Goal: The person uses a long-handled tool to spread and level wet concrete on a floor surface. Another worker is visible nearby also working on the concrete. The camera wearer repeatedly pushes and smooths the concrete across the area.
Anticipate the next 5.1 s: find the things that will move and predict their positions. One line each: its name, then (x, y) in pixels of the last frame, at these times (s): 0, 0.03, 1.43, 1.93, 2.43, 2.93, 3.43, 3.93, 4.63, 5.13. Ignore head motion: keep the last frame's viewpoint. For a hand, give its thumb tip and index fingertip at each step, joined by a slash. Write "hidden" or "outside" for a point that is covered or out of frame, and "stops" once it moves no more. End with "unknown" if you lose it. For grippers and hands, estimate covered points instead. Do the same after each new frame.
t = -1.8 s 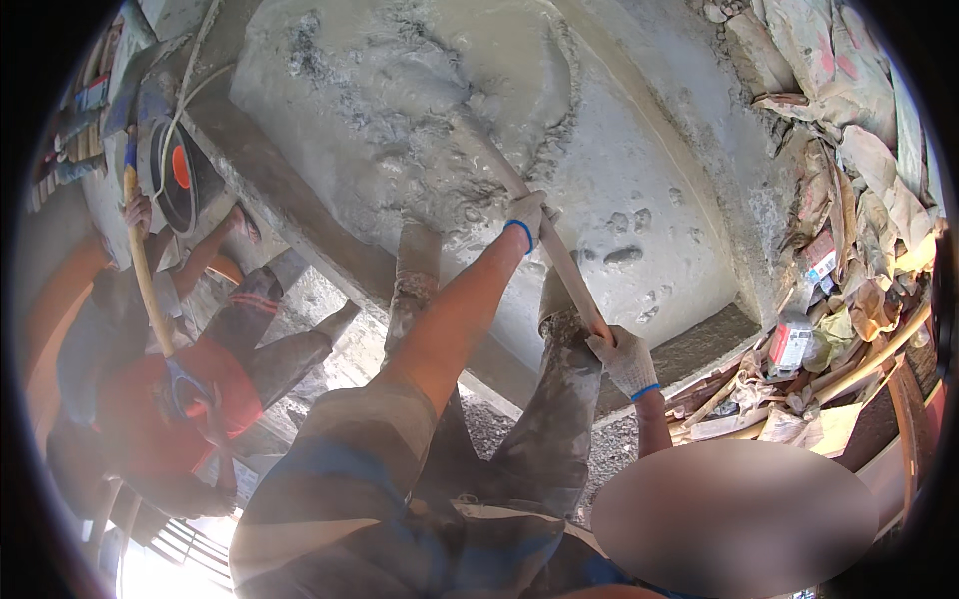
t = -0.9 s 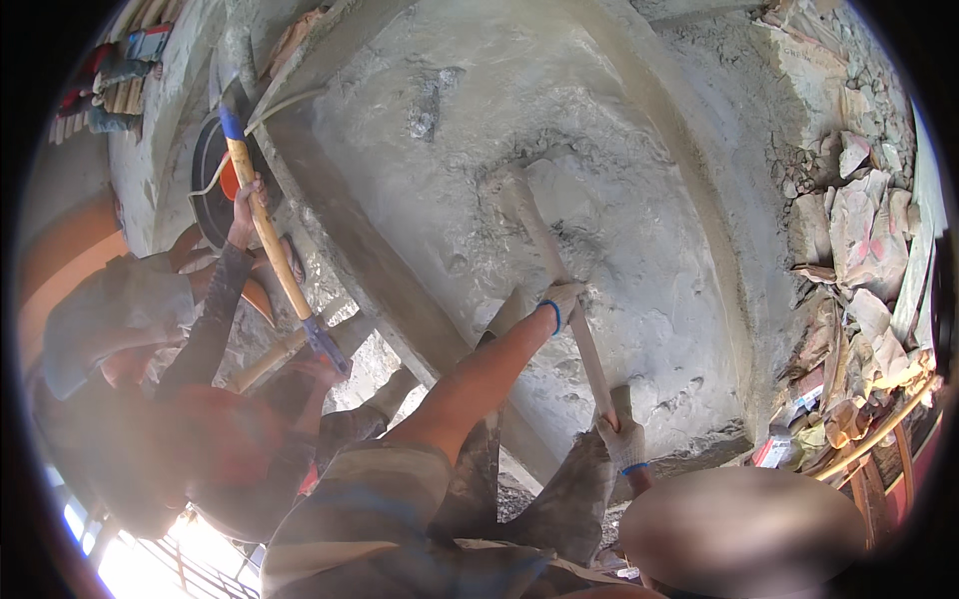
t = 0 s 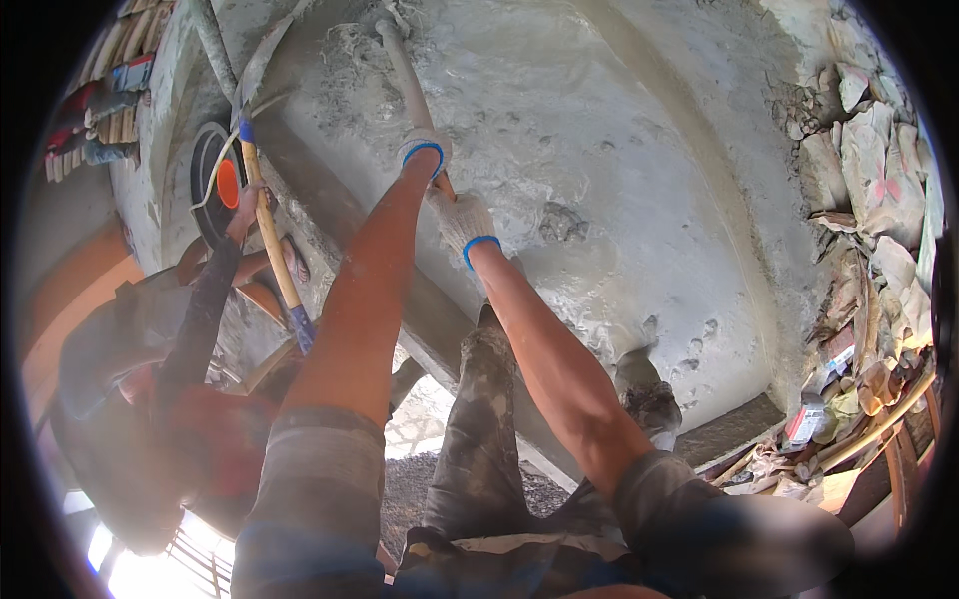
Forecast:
long wooden-handled hoe: (415, 102) (426, 108) (530, 184) (382, 90) (422, 173) (635, 300) (665, 409) (431, 102) (489, 244) (453, 166)
left hand: (440, 134)/(427, 138) (443, 144)/(431, 147) (558, 190)/(557, 196) (418, 108)/(418, 119) (455, 181)/(455, 188) (619, 233)/(614, 237) (678, 395)/(675, 397) (432, 67)/(428, 77) (535, 265)/(531, 273) (488, 181)/(486, 190)
right hand: (426, 181)/(437, 211) (434, 195)/(444, 226) (604, 354)/(616, 355) (426, 206)/(435, 227) (454, 269)/(467, 295) (674, 445)/(668, 449) (675, 529)/(683, 523) (471, 248)/(488, 250) (565, 405)/(573, 413) (539, 325)/(557, 314)

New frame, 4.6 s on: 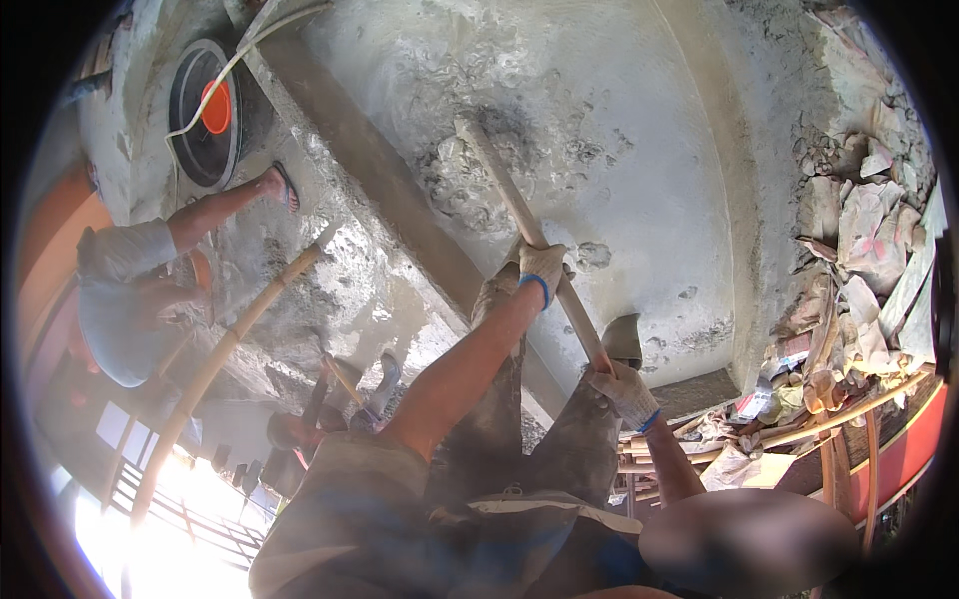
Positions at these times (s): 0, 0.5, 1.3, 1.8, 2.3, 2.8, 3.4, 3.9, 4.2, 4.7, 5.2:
long wooden-handled hoe: (524, 222) (508, 145) (661, 303) (636, 259) (556, 75) (539, 91) (658, 308) (633, 299) (590, 167) (464, 15) (516, 159)
left hand: (561, 244)/(555, 249) (538, 164)/(532, 171) (666, 303)/(660, 304) (651, 275)/(645, 276) (558, 76)/(549, 81) (549, 114)/(534, 119) (653, 283)/(647, 282) (634, 261)/(633, 267) (603, 151)/(591, 153) (480, 58)/(469, 63) (539, 176)/(523, 175)
right hand: (591, 376)/(594, 382) (570, 305)/(583, 295) (663, 427)/(671, 420) (642, 397)/(650, 390) (576, 213)/(577, 212) (568, 212)/(560, 211) (658, 434)/(658, 430) (648, 410)/(652, 404) (614, 320)/(619, 315) (462, 98)/(469, 116) (552, 285)/(547, 295)

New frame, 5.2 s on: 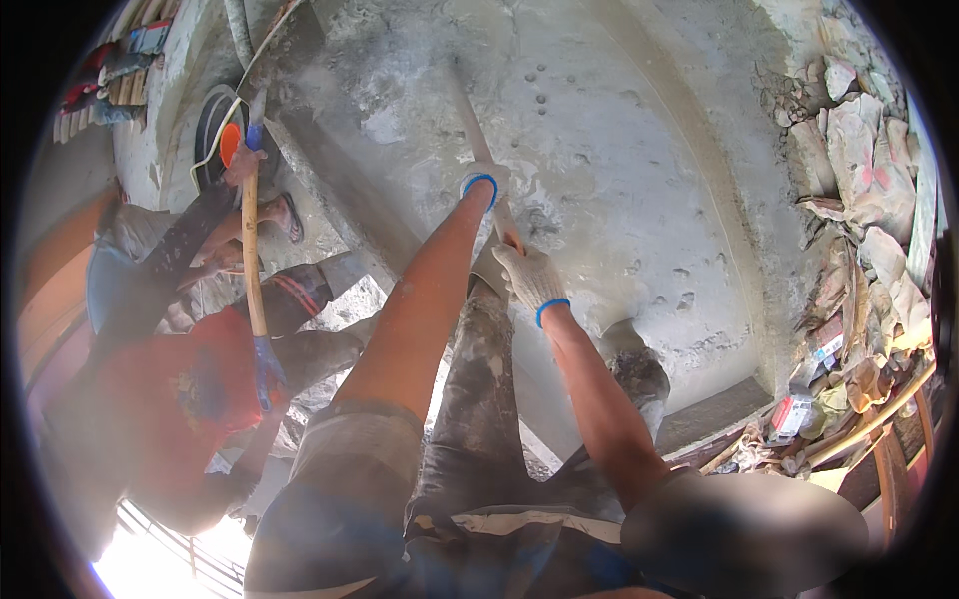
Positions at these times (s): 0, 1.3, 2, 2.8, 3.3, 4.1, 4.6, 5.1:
long wooden-handled hoe: (479, 147) (503, 107) (435, 86) (647, 324) (570, 229) (395, 61) (511, 181) (639, 324)
left hand: (516, 175)/(504, 179) (514, 106)/(508, 115) (459, 120)/(448, 119) (653, 315)/(649, 317) (594, 232)/(592, 237) (420, 93)/(416, 103) (526, 198)/(517, 197) (658, 323)/(654, 328)
right hand: (509, 249)/(511, 268) (542, 245)/(558, 250) (443, 155)/(449, 182) (679, 460)/(685, 458) (630, 385)/(642, 384) (387, 118)/(399, 139) (548, 284)/(553, 305) (687, 457)/(695, 453)

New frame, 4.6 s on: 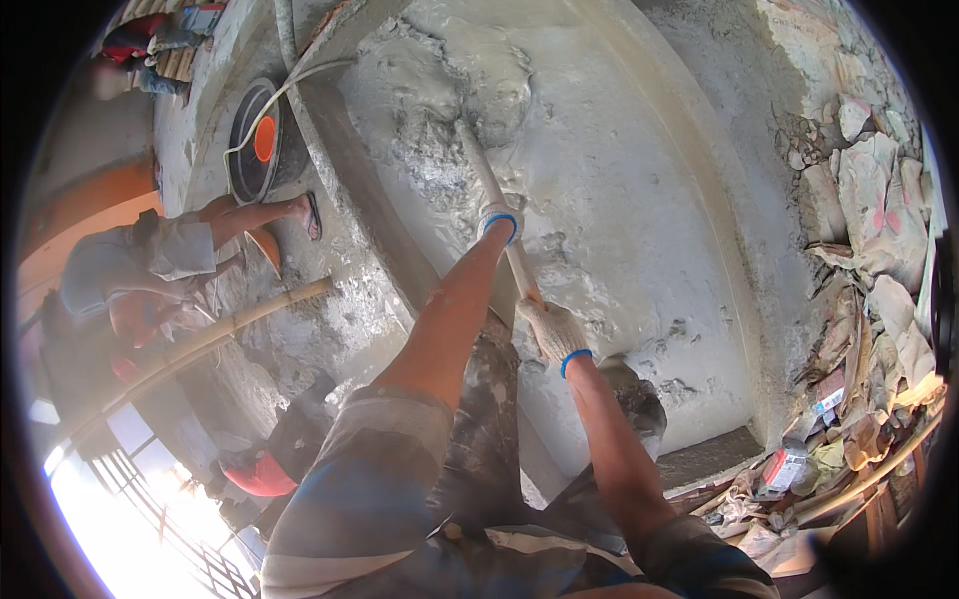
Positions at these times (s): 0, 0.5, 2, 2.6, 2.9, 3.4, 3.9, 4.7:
long wooden-handled hoe: (493, 198) (615, 349) (420, 141) (597, 336) (619, 359) (484, 207) (392, 136) (609, 294)
left hand: (510, 216)/(502, 215) (636, 350)/(632, 355) (449, 177)/(441, 179) (603, 311)/(600, 315) (638, 356)/(635, 360) (516, 205)/(515, 213) (411, 159)/(408, 173) (628, 276)/(624, 280)
right hand: (517, 301)/(522, 323) (657, 489)/(667, 485) (421, 216)/(431, 235) (637, 462)/(643, 462) (664, 497)/(675, 490) (562, 346)/(576, 342) (378, 203)/(388, 220) (627, 416)/(621, 422)

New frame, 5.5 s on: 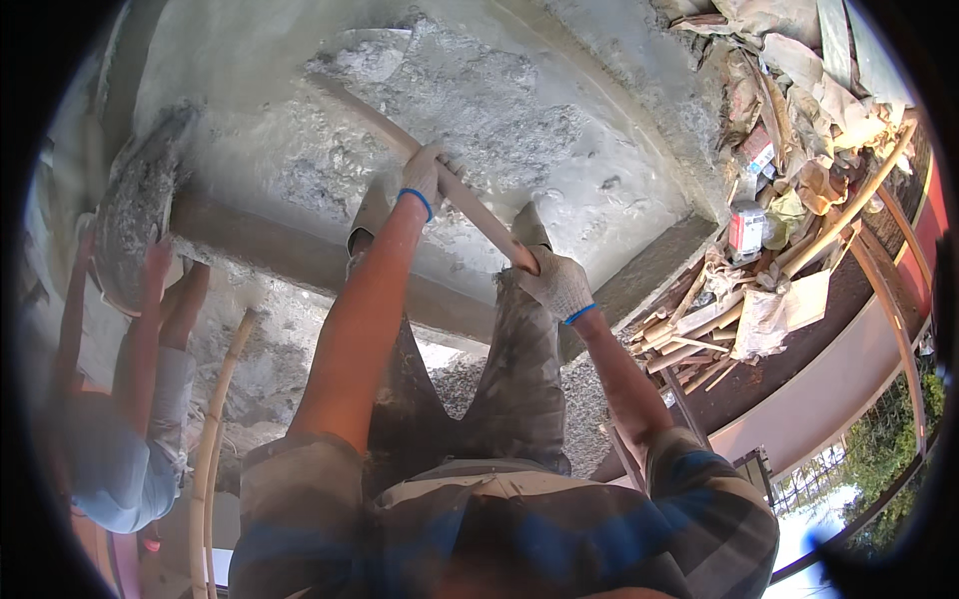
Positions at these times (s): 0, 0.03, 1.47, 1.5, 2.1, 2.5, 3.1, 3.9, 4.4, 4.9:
long wooden-handled hoe: (420, 156) (429, 157) (660, 220) (661, 214) (675, 223) hidden hidden (671, 203) (657, 194) (629, 174)
left hand: (446, 146)/(447, 158) (458, 148)/(458, 160) (453, 395)/(457, 401) (453, 392)/(458, 398) (259, 348)/(263, 344) (478, 405)/(479, 418) (449, 415)/(447, 409) (424, 434)/(426, 446) (290, 427)/(286, 415) (427, 393)/(428, 399)
right hand: (524, 279)/(532, 263) (530, 282)/(538, 266) (674, 255)/(676, 255) (673, 255)/(676, 253) (685, 255)/(683, 254) (698, 248)/(699, 247) (702, 240)/(706, 237) (666, 211)/(668, 210) (663, 229)/(663, 229) (689, 220)/(693, 223)

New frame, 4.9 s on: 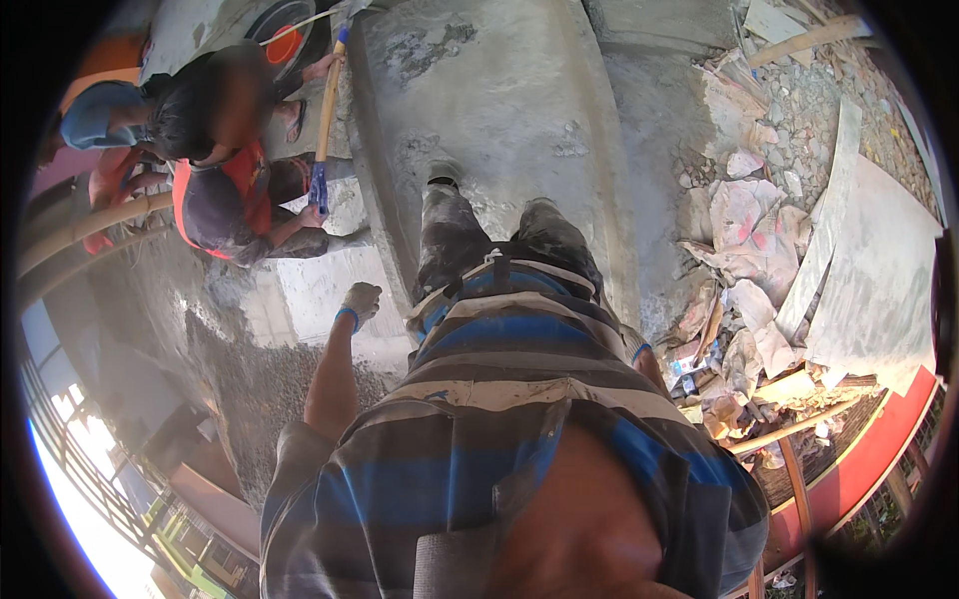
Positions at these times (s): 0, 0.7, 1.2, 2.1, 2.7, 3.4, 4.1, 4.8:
long wooden-handled hoe: (595, 275) (579, 195) (467, 28) (515, 146) (501, 197) (518, 205) (502, 210) (422, 45)
left hand: (379, 295)/(377, 297) (425, 175)/(418, 175) (479, 31)/(477, 42) (525, 143)/(520, 144) (515, 197)/(512, 199) (526, 198)/(520, 202) (517, 211)/(513, 215) (429, 48)/(423, 51)
right hand: (611, 325)/(612, 329) (581, 243)/(584, 255) (469, 83)/(471, 85) (514, 203)/(508, 208) (513, 303)/(523, 296) (520, 288)/(523, 290) (533, 304)/(539, 298) (411, 85)/(412, 90)

